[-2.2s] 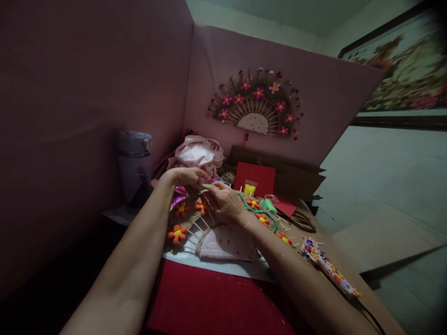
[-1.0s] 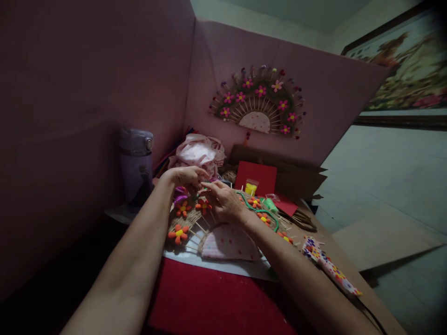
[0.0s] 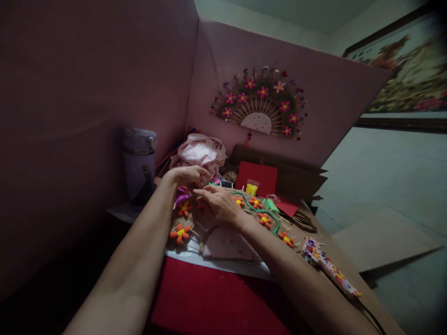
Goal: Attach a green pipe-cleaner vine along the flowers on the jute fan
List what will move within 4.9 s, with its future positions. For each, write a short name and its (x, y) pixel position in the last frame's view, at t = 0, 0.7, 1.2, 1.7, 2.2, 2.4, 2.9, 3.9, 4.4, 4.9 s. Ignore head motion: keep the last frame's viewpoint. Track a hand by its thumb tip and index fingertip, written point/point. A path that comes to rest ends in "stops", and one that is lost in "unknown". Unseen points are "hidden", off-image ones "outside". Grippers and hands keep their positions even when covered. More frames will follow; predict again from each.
green wavy vine strip: (242, 195) (242, 194) (243, 195) (243, 194) (222, 200) (236, 193) (239, 193) (239, 192) (238, 193) hidden
left hand: (200, 188)/(213, 181) (200, 188)/(213, 180) (200, 187)/(213, 180) (201, 187)/(212, 180) (205, 187)/(213, 181) (209, 188)/(214, 182) (208, 192)/(210, 184) (205, 194)/(202, 192) (202, 191)/(201, 190) unknown
right hand: (202, 205)/(193, 192) (206, 196)/(200, 184) (206, 197)/(200, 184) (206, 197)/(200, 184) (220, 191)/(214, 179) (243, 200)/(240, 199) (277, 225)/(274, 235) (281, 228)/(276, 244) stops

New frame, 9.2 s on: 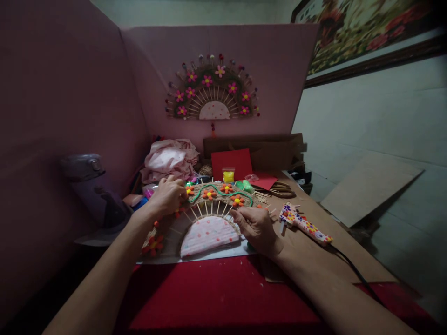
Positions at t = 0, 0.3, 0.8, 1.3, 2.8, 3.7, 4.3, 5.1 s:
left hand: (184, 197)/(185, 202) (185, 197)/(186, 201) (187, 198)/(188, 202) (190, 199)/(190, 202) (232, 218)/(235, 223) (225, 216)/(221, 229) stops
right hand: (232, 212)/(241, 228) (232, 213)/(241, 228) (232, 213)/(241, 229) (232, 214)/(242, 229) (238, 207)/(236, 235) (238, 191)/(237, 192) stops

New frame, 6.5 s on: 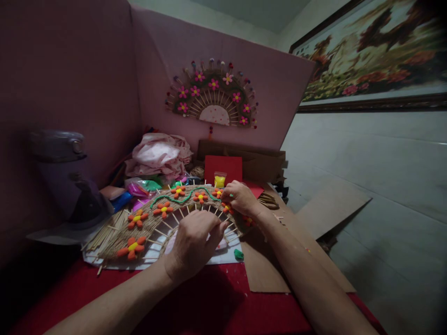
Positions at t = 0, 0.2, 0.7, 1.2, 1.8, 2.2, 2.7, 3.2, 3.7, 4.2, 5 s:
left hand: (223, 224)/(218, 235) (223, 224)/(218, 236) (223, 224)/(218, 234) (224, 226)/(218, 237) (224, 226)/(219, 237) (226, 226)/(219, 236) (228, 228)/(221, 238) (231, 231)/(222, 240) (231, 230)/(221, 239) (232, 230)/(221, 240) (211, 210)/(207, 221)
right hand: (224, 198)/(223, 201) (224, 199)/(223, 201) (223, 198)/(222, 201) (224, 197)/(221, 201) (224, 199)/(220, 202) (221, 201)/(216, 202) (214, 195)/(214, 198) (211, 195)/(214, 199) (215, 193)/(213, 195) (211, 194)/(212, 197) (247, 190)/(246, 198)

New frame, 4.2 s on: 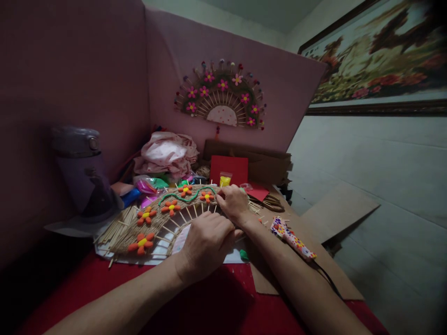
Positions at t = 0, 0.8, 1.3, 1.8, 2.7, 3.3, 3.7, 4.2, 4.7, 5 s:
small green clay lump: (244, 254) (244, 254) (244, 254) (244, 254) hidden hidden hidden (225, 210) stops
left hand: (241, 231)/(230, 240) (220, 210)/(215, 220) (232, 225)/(222, 237) (235, 230)/(225, 240) (251, 251)/(252, 249) (246, 257)/(249, 254) (230, 206)/(229, 218) (232, 206)/(225, 205) (229, 202)/(222, 213) (231, 205)/(224, 210)
right hand: (218, 194)/(219, 197) (255, 191)/(253, 199) (258, 197)/(256, 193) (257, 191)/(256, 192) (256, 194)/(255, 194) (255, 195)/(254, 195) (244, 205)/(241, 206) (230, 217)/(226, 216) (243, 213)/(236, 216) (236, 208)/(229, 206)

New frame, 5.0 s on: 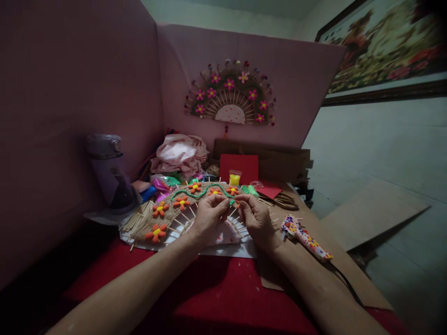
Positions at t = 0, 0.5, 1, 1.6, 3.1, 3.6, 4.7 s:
small green clay lump: (232, 203) (232, 205) (229, 201) (231, 202) (238, 219) hidden hidden
left hand: (234, 199)/(228, 204) (235, 200)/(230, 204) (232, 196)/(228, 202) (234, 197)/(230, 205) (249, 219)/(245, 214) (247, 211)/(240, 215) (261, 270)/(260, 261)
right hand: (241, 203)/(235, 201) (236, 206)/(232, 206) (243, 199)/(244, 207) (266, 185)/(266, 190) (244, 202)/(246, 206) (246, 207)/(247, 221) (198, 211)/(196, 200)

